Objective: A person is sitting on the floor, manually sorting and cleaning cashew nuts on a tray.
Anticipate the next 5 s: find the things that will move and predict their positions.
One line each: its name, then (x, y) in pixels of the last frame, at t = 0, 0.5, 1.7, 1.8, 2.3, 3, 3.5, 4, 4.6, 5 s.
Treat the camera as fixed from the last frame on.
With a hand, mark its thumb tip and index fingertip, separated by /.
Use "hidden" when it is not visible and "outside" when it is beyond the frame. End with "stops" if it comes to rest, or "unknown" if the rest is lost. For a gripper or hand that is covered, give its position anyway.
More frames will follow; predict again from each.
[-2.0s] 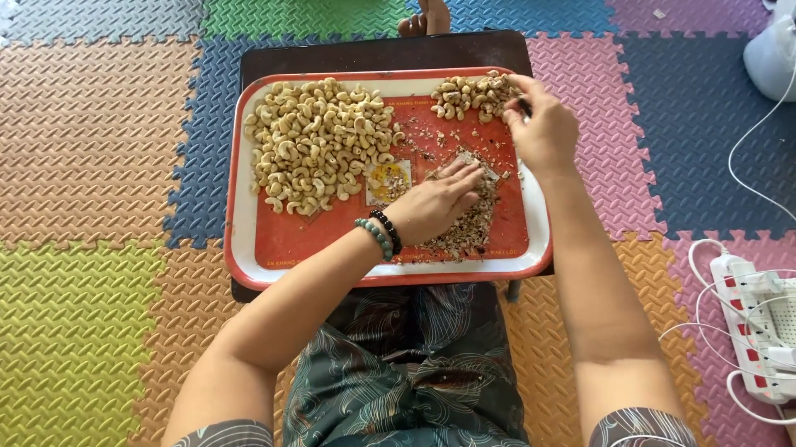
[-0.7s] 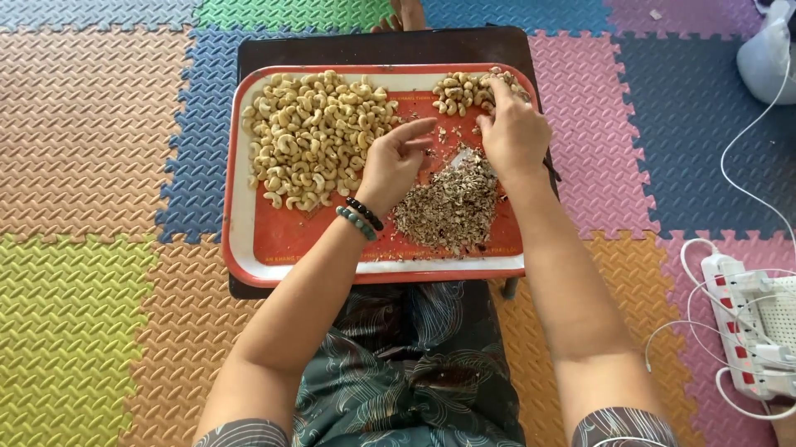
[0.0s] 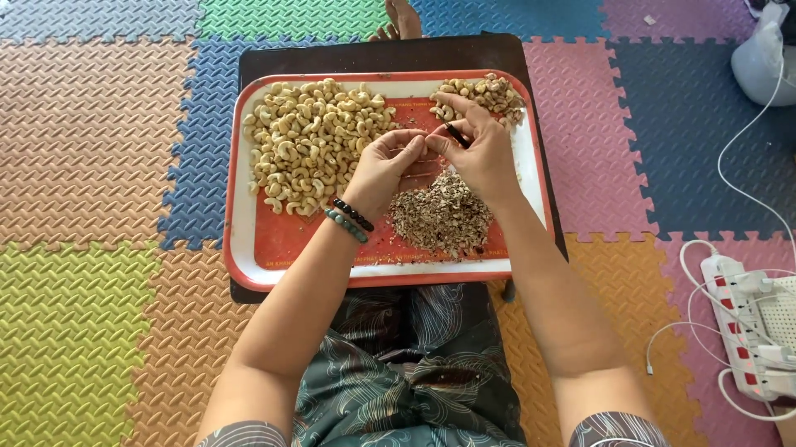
small black-handled knife: (458, 137) (454, 154) (455, 157) (455, 157) (518, 194) (515, 197) (455, 161) stops
right hand: (421, 141)/(437, 93) (428, 144)/(422, 123) (430, 148)/(426, 125) (429, 149)/(425, 127) (440, 149)/(427, 133) (439, 153)/(424, 134) (427, 149)/(421, 135) (429, 147)/(424, 130) stops

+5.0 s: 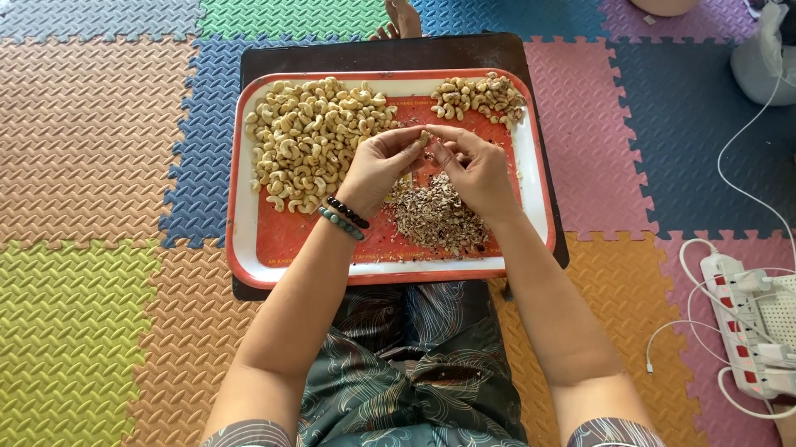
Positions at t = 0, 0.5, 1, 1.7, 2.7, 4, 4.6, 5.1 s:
small black-handled knife: (458, 156) (518, 194) (458, 157) (523, 188) (458, 161) stops

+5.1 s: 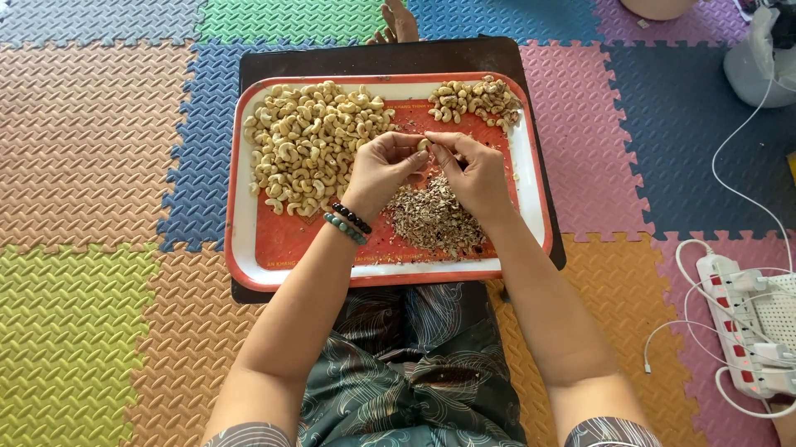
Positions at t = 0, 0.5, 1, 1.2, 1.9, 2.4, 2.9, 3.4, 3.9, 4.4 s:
small black-handled knife: (458, 158) (514, 118) (516, 145) (509, 141) (460, 143) (450, 156) stops
cashew nut: hidden hidden hidden (432, 111) (413, 137) (414, 131) (412, 132) (414, 133) stops
left hand: (425, 152)/(418, 139) (372, 122)/(343, 98) (396, 136)/(394, 117) (401, 134)/(401, 124) (403, 134)/(405, 125) (412, 142)/(409, 121) (410, 142)/(408, 118) (411, 143)/(408, 118) (412, 145)/(411, 121) (412, 146)/(413, 126)
right hand: (431, 142)/(424, 136) (501, 115)/(516, 76) (438, 115)/(438, 77) (438, 119)/(427, 94) (436, 124)/(434, 102) (418, 148)/(415, 137) (421, 152)/(416, 136) (418, 151)/(416, 135) (416, 146)/(414, 129) (420, 145)/(413, 126)

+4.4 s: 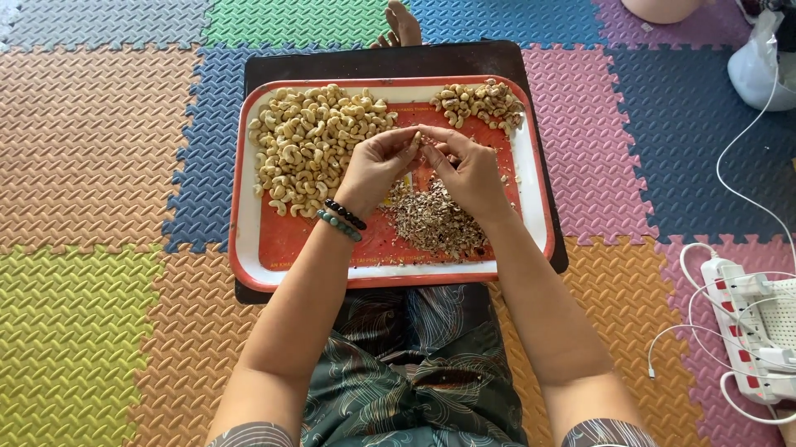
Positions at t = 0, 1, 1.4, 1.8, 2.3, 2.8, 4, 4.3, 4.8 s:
small black-handled knife: (451, 159) (452, 158) (451, 161) (451, 160) (452, 156) (452, 159) (453, 158) (454, 161) (514, 189)

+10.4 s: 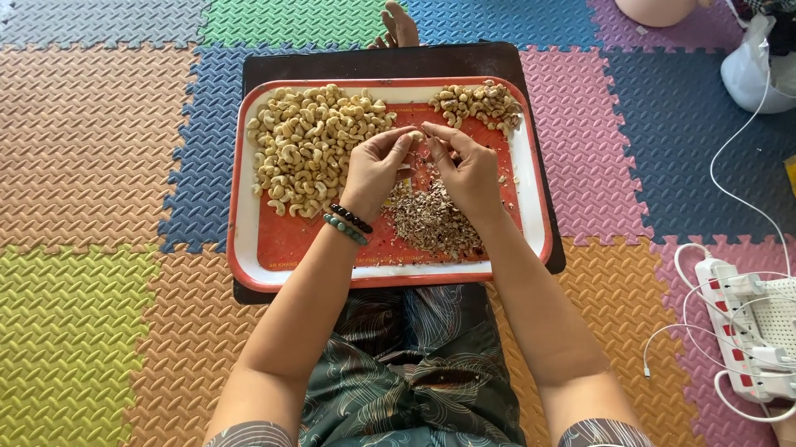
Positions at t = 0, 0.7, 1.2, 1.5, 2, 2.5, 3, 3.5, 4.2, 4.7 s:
small black-handled knife: (454, 155) (446, 165) (447, 166) (448, 164) (503, 199) (447, 165) (452, 156) (504, 129) (531, 173) (465, 148)
cashew nut: hidden hidden hidden hidden hidden hidden hidden hidden (467, 119) (413, 136)
right hand: (428, 138)/(422, 125) (411, 154)/(410, 135) (416, 152)/(413, 133) (415, 153)/(414, 134) (424, 151)/(414, 139) (421, 149)/(411, 140) (427, 146)/(419, 134) (484, 115)/(488, 85) (463, 129)/(462, 92) (441, 133)/(439, 111)

